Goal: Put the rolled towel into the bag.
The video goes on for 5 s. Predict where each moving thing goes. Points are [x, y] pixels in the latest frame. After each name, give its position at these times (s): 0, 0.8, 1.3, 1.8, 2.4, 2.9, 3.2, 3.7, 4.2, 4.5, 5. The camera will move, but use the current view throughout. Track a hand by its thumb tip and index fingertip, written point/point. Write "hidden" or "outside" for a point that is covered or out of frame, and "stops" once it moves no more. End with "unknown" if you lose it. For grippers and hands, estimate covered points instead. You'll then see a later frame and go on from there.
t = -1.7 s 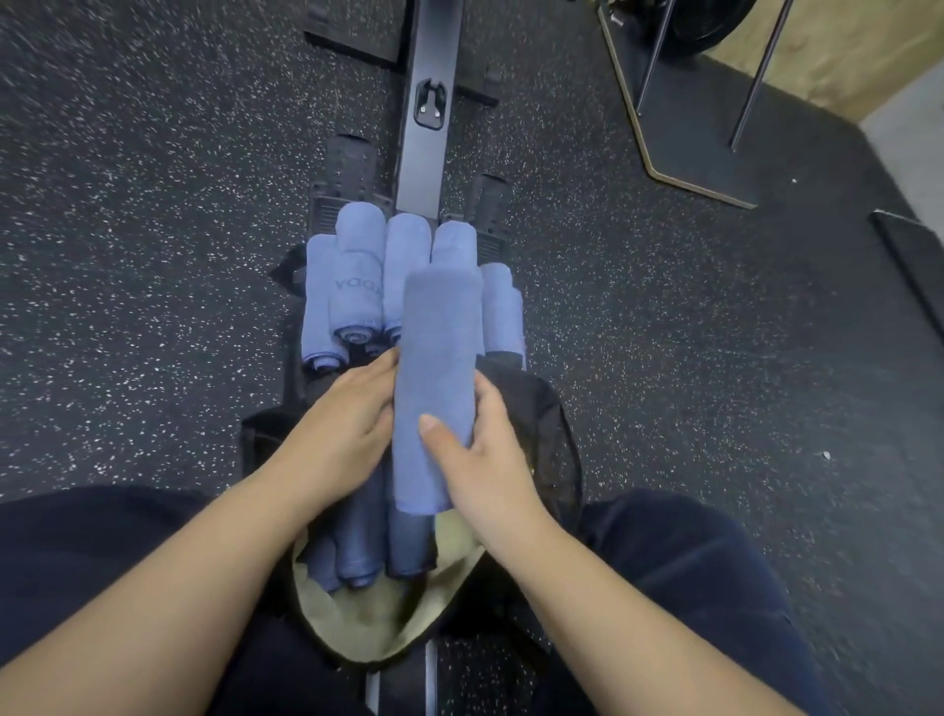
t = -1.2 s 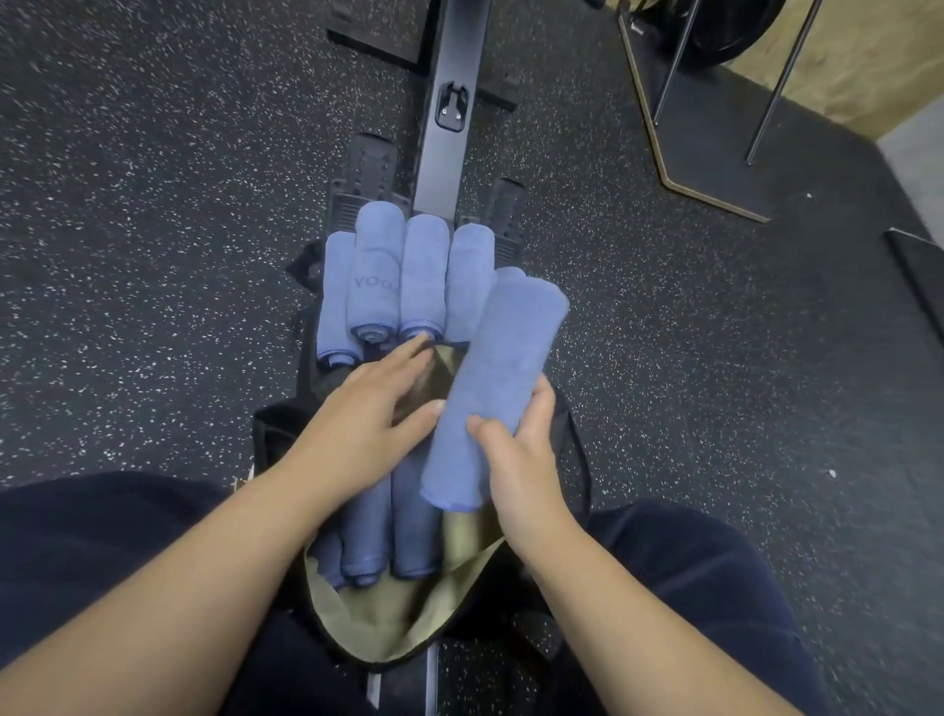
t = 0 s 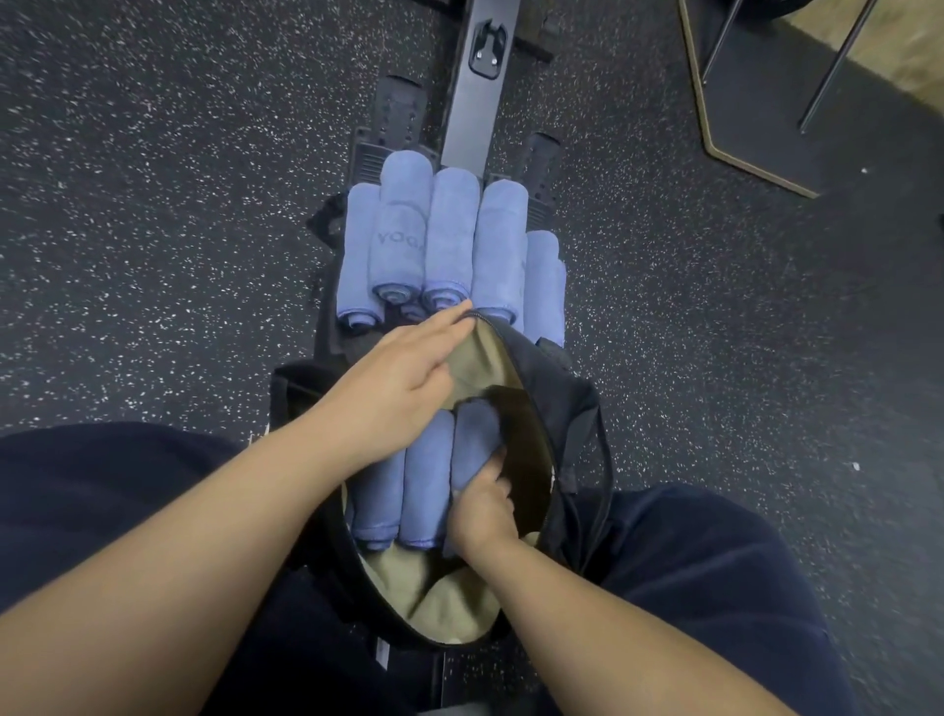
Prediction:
rolled blue towel: [474, 450] [456, 473] [456, 457] [450, 495] stops
rolled blue towel: [500, 251] [500, 251] [500, 251] [500, 251] [500, 251] [507, 240] [571, 223] [515, 351] [535, 360] [530, 418] [490, 445]
left hand: [442, 366]/[475, 312] [441, 372]/[482, 319] [436, 369]/[477, 317] [428, 366]/[475, 317] [426, 367]/[479, 315] [429, 365]/[478, 317] [453, 360]/[477, 315] [479, 348]/[500, 332] [485, 373]/[472, 308] [432, 360]/[468, 311] [434, 370]/[483, 321]
right hand: [455, 507]/[507, 449] [437, 491]/[469, 441] [404, 480]/[440, 422] [460, 451]/[448, 428] [496, 266]/[528, 232] [493, 271]/[527, 261] [548, 258]/[594, 231] [479, 418]/[498, 369] [501, 383]/[506, 352] [490, 455]/[544, 400] [513, 489]/[530, 423]

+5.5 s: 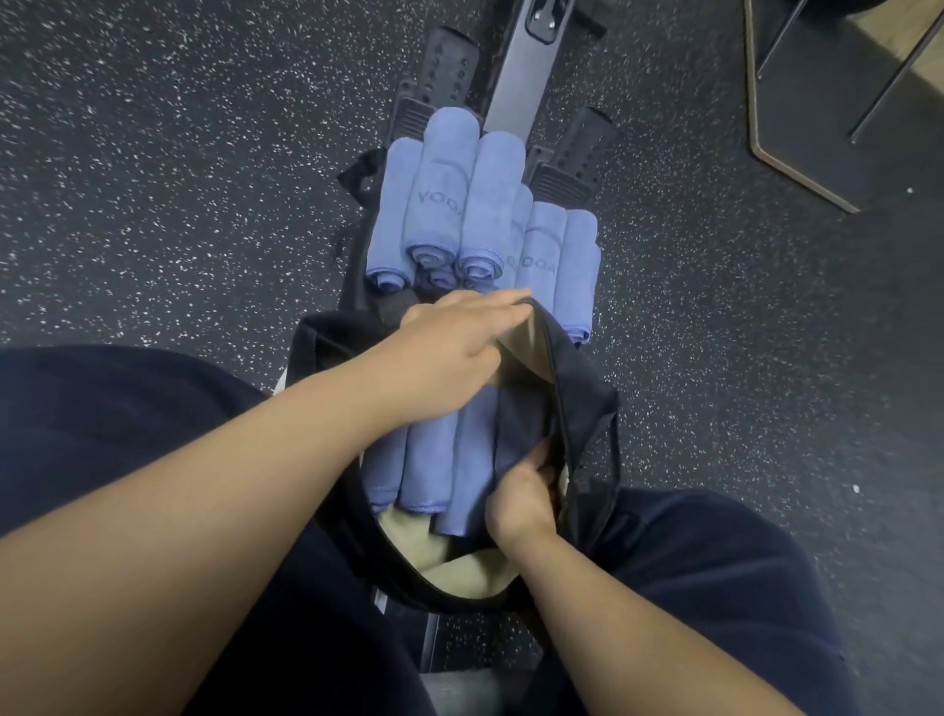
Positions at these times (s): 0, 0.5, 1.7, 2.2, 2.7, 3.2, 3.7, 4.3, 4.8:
rolled blue towel: [519, 428] [509, 429] [518, 466] stops
rolled blue towel: [491, 207] [491, 207] [491, 207] [491, 203] [503, 200] [645, 242] [581, 349] [580, 429] [518, 428]
left hand: [479, 345]/[537, 301] [480, 343]/[534, 301] [473, 343]/[528, 303] [491, 331]/[530, 304] [490, 328]/[532, 303] [509, 332]/[530, 300] [521, 363]/[533, 310] [495, 334]/[527, 298] [491, 345]/[536, 301]
right hand: [521, 473]/[549, 442] [506, 459]/[519, 453] [569, 331]/[561, 289] [482, 214]/[527, 205] [487, 213]/[518, 217] [601, 282]/[647, 249] [524, 367]/[562, 329] [529, 458]/[586, 409] [509, 465]/[543, 406]

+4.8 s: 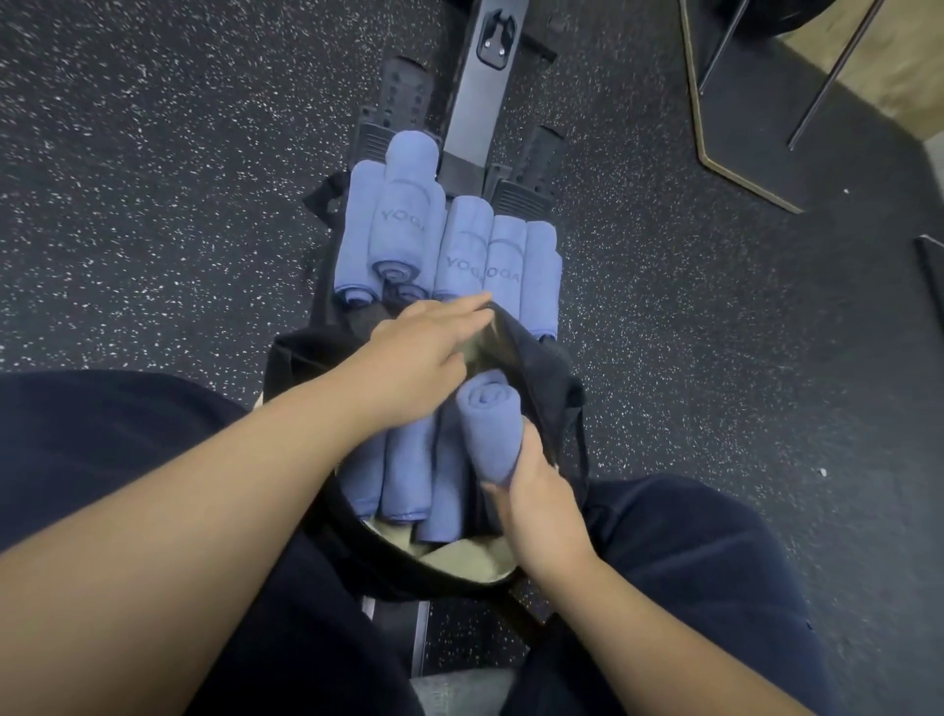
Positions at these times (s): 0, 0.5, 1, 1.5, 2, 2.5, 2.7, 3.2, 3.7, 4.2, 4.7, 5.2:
rolled blue towel: [491, 431] [550, 422] [585, 420] [587, 421] [562, 451] [563, 469] [572, 478] [585, 475] [602, 470] [588, 469] stops
black bag with beige lining: [428, 453] [452, 449] [470, 448] [459, 450] [459, 450] [459, 450] [464, 455] [489, 456] [489, 452] stops
left hand: [457, 351]/[498, 307] [413, 372]/[498, 312] [455, 379]/[526, 336] [530, 443]/[535, 423] [530, 460]/[541, 407] [520, 468]/[549, 424] [524, 471]/[553, 437] [549, 458]/[566, 422] [573, 497]/[564, 426] [549, 493]/[556, 426] [548, 478]/[554, 424] [496, 500]/[519, 462]
right hand: [485, 467]/[513, 408] [548, 498]/[581, 440] [584, 467]/[609, 418] [557, 448]/[578, 426] [514, 457]/[524, 428] [594, 472]/[592, 436] [624, 480]/[611, 442] [637, 487]/[620, 445] [639, 484]/[621, 452] [634, 488]/[623, 444] [641, 485]/[622, 441] [644, 479]/[624, 446]

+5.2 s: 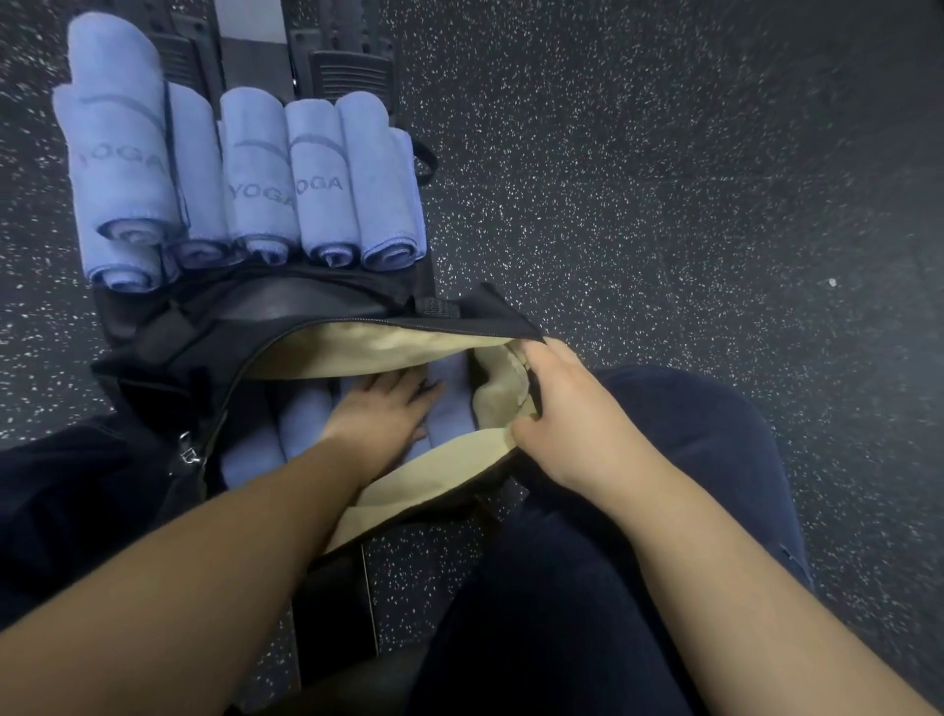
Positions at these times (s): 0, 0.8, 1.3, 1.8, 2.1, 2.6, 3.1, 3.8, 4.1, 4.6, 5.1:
rolled blue YOGA towel: [124, 133] [124, 133] [124, 133] [124, 133] [124, 133] [124, 133] [124, 133] [125, 124] [124, 58] [186, 271] [161, 322]
black bag with beige lining: [322, 413] [325, 425] [325, 430] [337, 470] [333, 465] [321, 431] [267, 423] [258, 422] [283, 419] [310, 424] [313, 434]
left hand: [410, 448]/[430, 397] [323, 494]/[379, 440] [99, 478]/[112, 403] [4, 563]/[52, 407] [44, 536]/[87, 391] [55, 494]/[68, 354] [52, 440]/[85, 312] [80, 428]/[110, 296] [91, 422]/[117, 296] [77, 431]/[104, 295] [113, 436]/[142, 322]
right hand: [524, 393]/[495, 359] [524, 411]/[477, 343] [511, 393]/[478, 347] [596, 395]/[569, 374] [548, 407]/[531, 382] [369, 324]/[346, 296] [89, 187]/[146, 109] [96, 152]/[182, 136] [88, 119]/[179, 78] [123, 347]/[252, 241] [49, 413]/[170, 313]

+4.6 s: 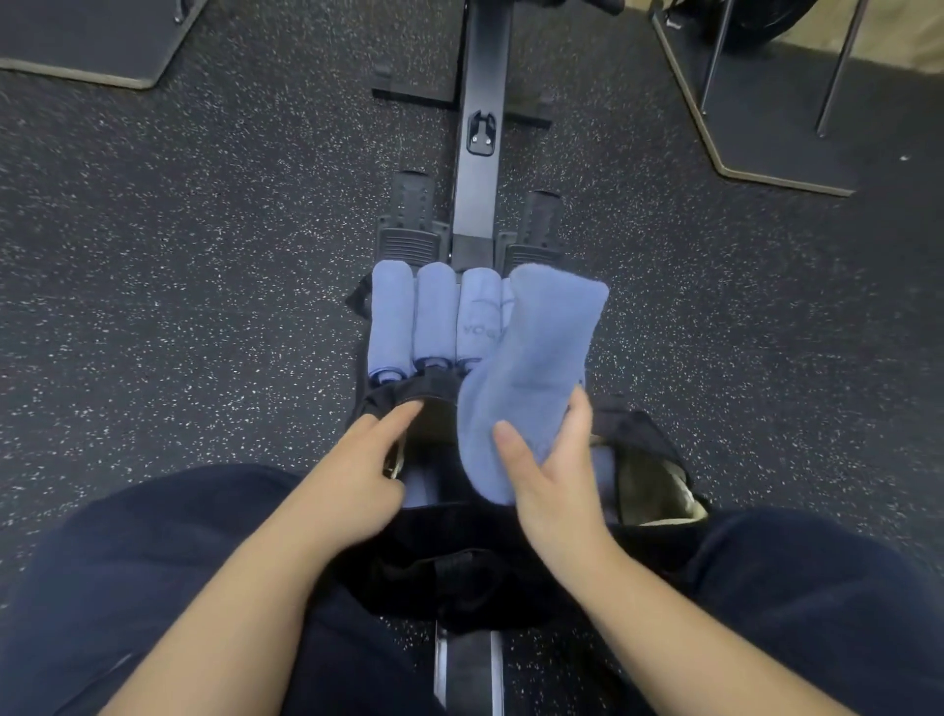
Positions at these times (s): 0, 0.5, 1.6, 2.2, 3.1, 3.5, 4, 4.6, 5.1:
rolled blue YOGA towel: [528, 381] [481, 408] [489, 405] [479, 404] [404, 490] [394, 504] [406, 491] stops
black bag with beige lining: [509, 505] [520, 514] [515, 511] [517, 510] [510, 507] [505, 503] [506, 505] [498, 487] [493, 482]
left hand: [387, 472]/[423, 387] [412, 480]/[456, 407] [400, 486]/[461, 389] [415, 487]/[447, 369] [374, 512]/[416, 397] [367, 505]/[413, 391] [383, 492]/[420, 384] [383, 476]/[415, 373] [382, 474]/[416, 372]
right hand: [490, 419]/[544, 368] [412, 454]/[470, 404] [425, 431]/[481, 398] [430, 452]/[483, 395] [379, 516]/[415, 482] [378, 544]/[397, 523] [500, 433]/[489, 421] [499, 349]/[536, 323] [508, 363]/[548, 335]

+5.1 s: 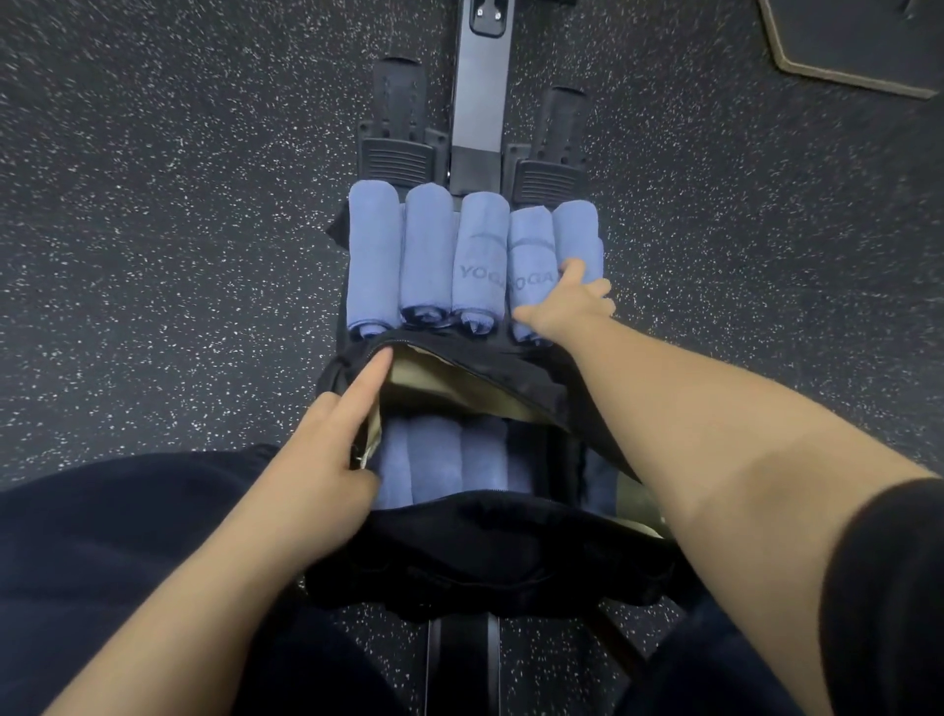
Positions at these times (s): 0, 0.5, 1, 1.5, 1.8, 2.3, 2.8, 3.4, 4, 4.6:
pair of rolled blue towels: [556, 264] [610, 272] [670, 490] [490, 530] [484, 567] [478, 635] [530, 579] [486, 542] [444, 539] [439, 521]
black bag with beige lining: [490, 475] [498, 485] [508, 512] [498, 523] [499, 522] [501, 535] [502, 534] [497, 530] [496, 528] [493, 522]
left hand: [357, 458]/[390, 342] [385, 456]/[386, 332] [359, 486]/[380, 349] [358, 490]/[373, 346] [368, 489]/[369, 347] [369, 500]/[381, 352] [357, 500]/[388, 358] [358, 507]/[395, 367] [355, 510]/[385, 366] [347, 507]/[384, 368]
right hand: [514, 311]/[563, 277] [582, 317]/[615, 276] [488, 447]/[568, 370] [448, 541]/[484, 463] [464, 594]/[482, 508] [466, 657]/[473, 559] [484, 565]/[519, 493] [415, 536]/[514, 451] [385, 540]/[474, 444] [451, 488]/[479, 451]

